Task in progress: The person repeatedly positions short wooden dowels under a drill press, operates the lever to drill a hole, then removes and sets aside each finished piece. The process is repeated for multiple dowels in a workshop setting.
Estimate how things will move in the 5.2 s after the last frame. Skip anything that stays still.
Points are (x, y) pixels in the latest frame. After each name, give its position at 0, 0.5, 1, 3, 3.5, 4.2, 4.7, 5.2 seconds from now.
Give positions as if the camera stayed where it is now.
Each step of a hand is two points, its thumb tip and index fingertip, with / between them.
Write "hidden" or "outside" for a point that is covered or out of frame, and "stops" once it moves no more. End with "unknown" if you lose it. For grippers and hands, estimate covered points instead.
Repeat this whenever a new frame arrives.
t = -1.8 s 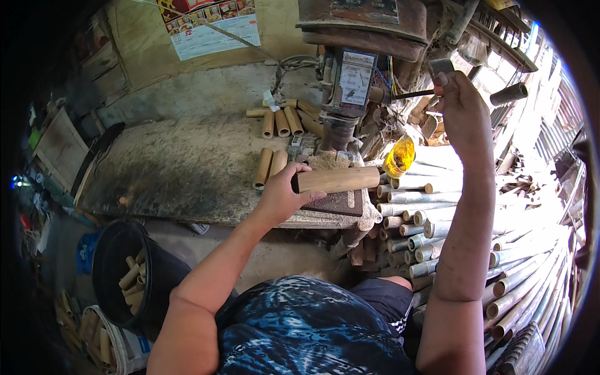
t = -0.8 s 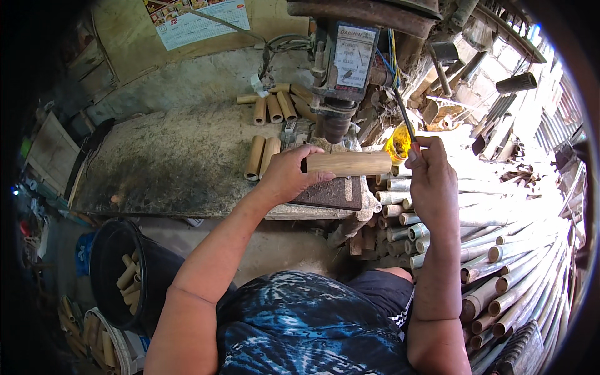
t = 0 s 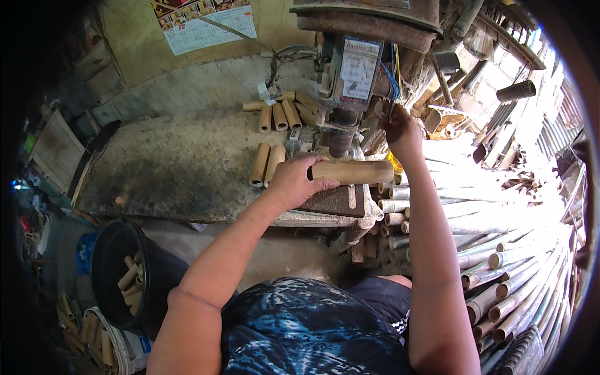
short bamboo tube: (352, 172) (352, 172) (306, 203) (180, 231) (162, 236) hidden hidden hidden
short bamboo tube: (275, 163) (275, 163) (275, 163) (275, 163) (275, 163) (275, 163) (274, 163) (234, 197)
drill press feed lever: (391, 109) (403, 126) (414, 71) hidden hidden (422, 70) stops
left hand: (336, 186)/(323, 161) (335, 188)/(321, 161) (297, 227)/(276, 189) (178, 247)/(169, 215) (164, 248)/(150, 221) (181, 204)/(174, 185) (282, 185)/(269, 171) (223, 201)/(221, 191)
right hand: (383, 120)/(389, 114) (404, 159)/(410, 153) (438, 39)/(438, 37) unknown

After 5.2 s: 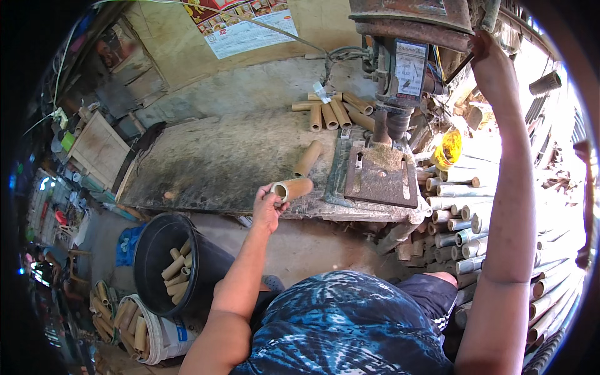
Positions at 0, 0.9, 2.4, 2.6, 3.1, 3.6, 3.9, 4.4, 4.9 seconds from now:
short bamboo tube: (292, 189) (315, 172) (378, 158) (379, 157) (381, 158) (381, 158) (394, 163) (413, 161) (411, 160)
drill press feed lever: (458, 69) (454, 69) (464, 95) (463, 98) (453, 116) (448, 118) (461, 78) (461, 76) (464, 99)
left hand: (278, 195)/(276, 186) (273, 172)/(285, 178) (354, 169)/(341, 161) (353, 169)/(341, 161) (352, 169)/(340, 161) (352, 169)/(341, 163) (370, 173)/(355, 159) (393, 177)/(375, 158) (393, 178)/(374, 158)
right hand: (477, 42)/(477, 30) (472, 40)/(470, 34) (489, 96)/(490, 97) (488, 104)/(491, 105) (466, 150)/(470, 147) (455, 145)/(459, 141) (488, 57)/(488, 58) (489, 55)/(488, 58) (489, 112)/(497, 115)

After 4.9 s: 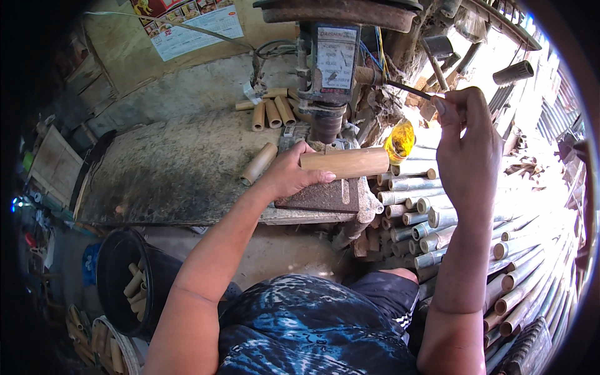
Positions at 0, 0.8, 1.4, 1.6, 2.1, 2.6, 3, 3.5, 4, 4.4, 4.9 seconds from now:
short bamboo tube: (344, 163) (346, 164) (328, 172) (198, 211) hidden hidden hidden hidden hidden hidden hidden
short bamboo tube: (259, 163) (259, 163) (259, 163) (259, 163) (259, 163) (253, 161) (215, 179) (287, 175) (304, 170) stops
drill press feed lever: (409, 89) (393, 115) (410, 65) (411, 56) (425, 58) (414, 58) (408, 57) (402, 55) (406, 55) (407, 56) (412, 68)
left hand: (332, 179)/(313, 158) (334, 179)/(315, 159) (309, 182)/(294, 162) (165, 210)/(169, 201) (140, 219)/(131, 215) (256, 182)/(247, 168) (187, 190)/(193, 185) (267, 183)/(254, 163) (286, 190)/(275, 165) (286, 178)/(278, 164) (282, 165)/(280, 163)
right hand: (442, 102)/(452, 105) (397, 156)/(404, 152) (441, 47)/(437, 43) (431, 24)/(428, 16) (443, 25)/(449, 23) (435, 22)/(444, 13) (427, 19)/(432, 16) (428, 24)/(427, 22) (428, 22)/(431, 23) (430, 18)/(433, 26) (442, 48)/(445, 51)

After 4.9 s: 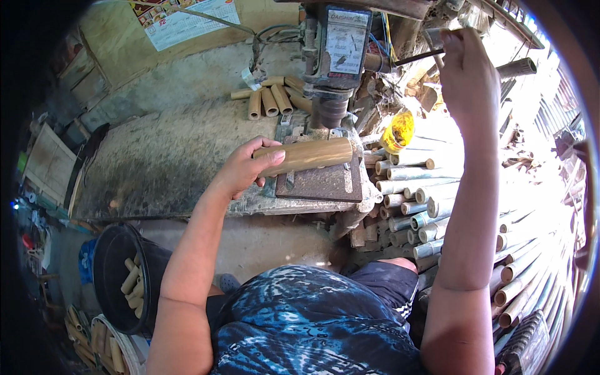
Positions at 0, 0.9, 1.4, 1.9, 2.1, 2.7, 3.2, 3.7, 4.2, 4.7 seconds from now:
short bamboo tube: (303, 156) (302, 156) (302, 156) (302, 157) (303, 157) (303, 156) (341, 154) (346, 152) stops
drill press feed lever: (418, 57) (409, 94) (404, 98) (394, 101) (386, 93) (412, 92) (415, 50) (415, 80) (406, 103) (384, 89)
left hand: (282, 153)/(280, 151) (283, 152)/(279, 151) (283, 152)/(279, 151) (284, 151)/(281, 152) (283, 152)/(280, 152) (287, 157)/(282, 150) (325, 174)/(313, 143) (330, 171)/(318, 143) stops
right hand: (449, 40)/(451, 43) (427, 125)/(428, 117) (415, 135)/(417, 123) (393, 134)/(399, 131) (379, 113)/(388, 112) (435, 120)/(435, 113) (452, 28)/(443, 22) (450, 98)/(450, 93) (418, 142)/(421, 130) (377, 111)/(388, 110)

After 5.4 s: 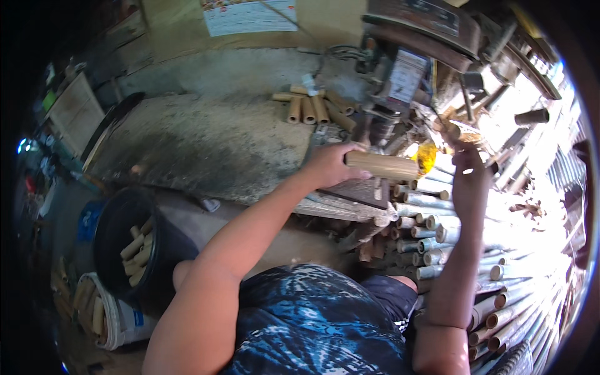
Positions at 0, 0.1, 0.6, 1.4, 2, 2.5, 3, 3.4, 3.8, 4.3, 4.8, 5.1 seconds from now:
short bamboo tube: (382, 166) (375, 167) (181, 199) hidden hidden hidden hidden hidden hidden hidden hidden hidden
short bamboo tube: (294, 110) (294, 110) (294, 110) (294, 110) (294, 110) (286, 105) (277, 113) (264, 150) (268, 163) (257, 161) (275, 171) (340, 175)
short bamboo tube: (307, 110) (307, 110) (307, 110) (307, 110) (307, 110) (301, 105) (291, 114) (279, 147) (288, 177) stops
short bamboo tube: (320, 110) (320, 110) (320, 110) (320, 110) (320, 110) (311, 110) (303, 118) (293, 153) (304, 177) stops
drill press feed lever: (442, 121) (451, 105) (466, 92) (472, 108) hidden hidden hidden hidden (447, 90) (443, 88) stops
left hand: (368, 179)/(360, 153) (361, 175)/(352, 153) (157, 193)/(158, 192) (295, 148)/(287, 131) (315, 129)/(311, 116) (300, 123)/(299, 112) (294, 137)/(293, 130) (285, 181)/(283, 171) (270, 181)/(264, 163) (242, 165)/(244, 168) (228, 168)/(240, 160) (293, 171)/(294, 154)
right hand: (450, 152)/(449, 149) (478, 111)/(475, 107) (479, 71)/(480, 73) (497, 100)/(505, 83) (509, 124)/(516, 107) (514, 132)/(521, 116) (508, 116)/(513, 102) (491, 95)/(494, 80) (468, 64)/(472, 61) (468, 69)/(468, 65) (463, 63)/(464, 64) (459, 65)/(462, 61)

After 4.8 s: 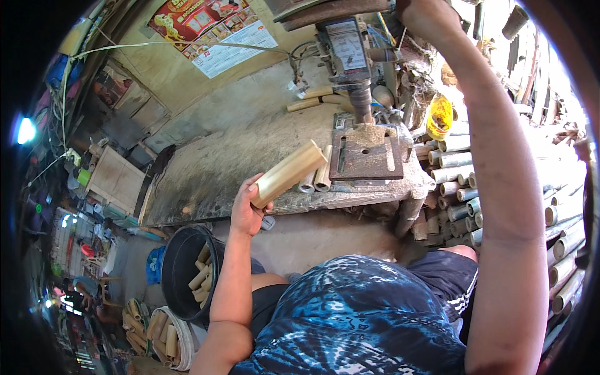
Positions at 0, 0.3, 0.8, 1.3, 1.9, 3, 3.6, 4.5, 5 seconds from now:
short bamboo tube: (288, 174) (337, 160) (350, 150) (352, 151) (351, 151) (350, 151) (357, 147) (385, 138) (385, 138)
drill press feed lever: (401, 39) (401, 37) (403, 38) (413, 51) (413, 66) (406, 72) (411, 44) (412, 63) (414, 84)
left hand: (252, 184)/(262, 175) (304, 170)/(303, 155) (339, 171)/(321, 148) (341, 173)/(323, 151) (340, 173)/(323, 152) (339, 171)/(321, 150) (344, 167)/(330, 144) (371, 156)/(359, 132) (370, 157)/(360, 132)
right hand: (404, 2)/(409, 1) (402, 6)/outside (412, 5)/outside (431, 32)/(441, 42) (437, 76)/(438, 76) (406, 86)/(406, 80) (433, 22)/(433, 19) (444, 77)/(440, 68) (426, 114)/(429, 110)

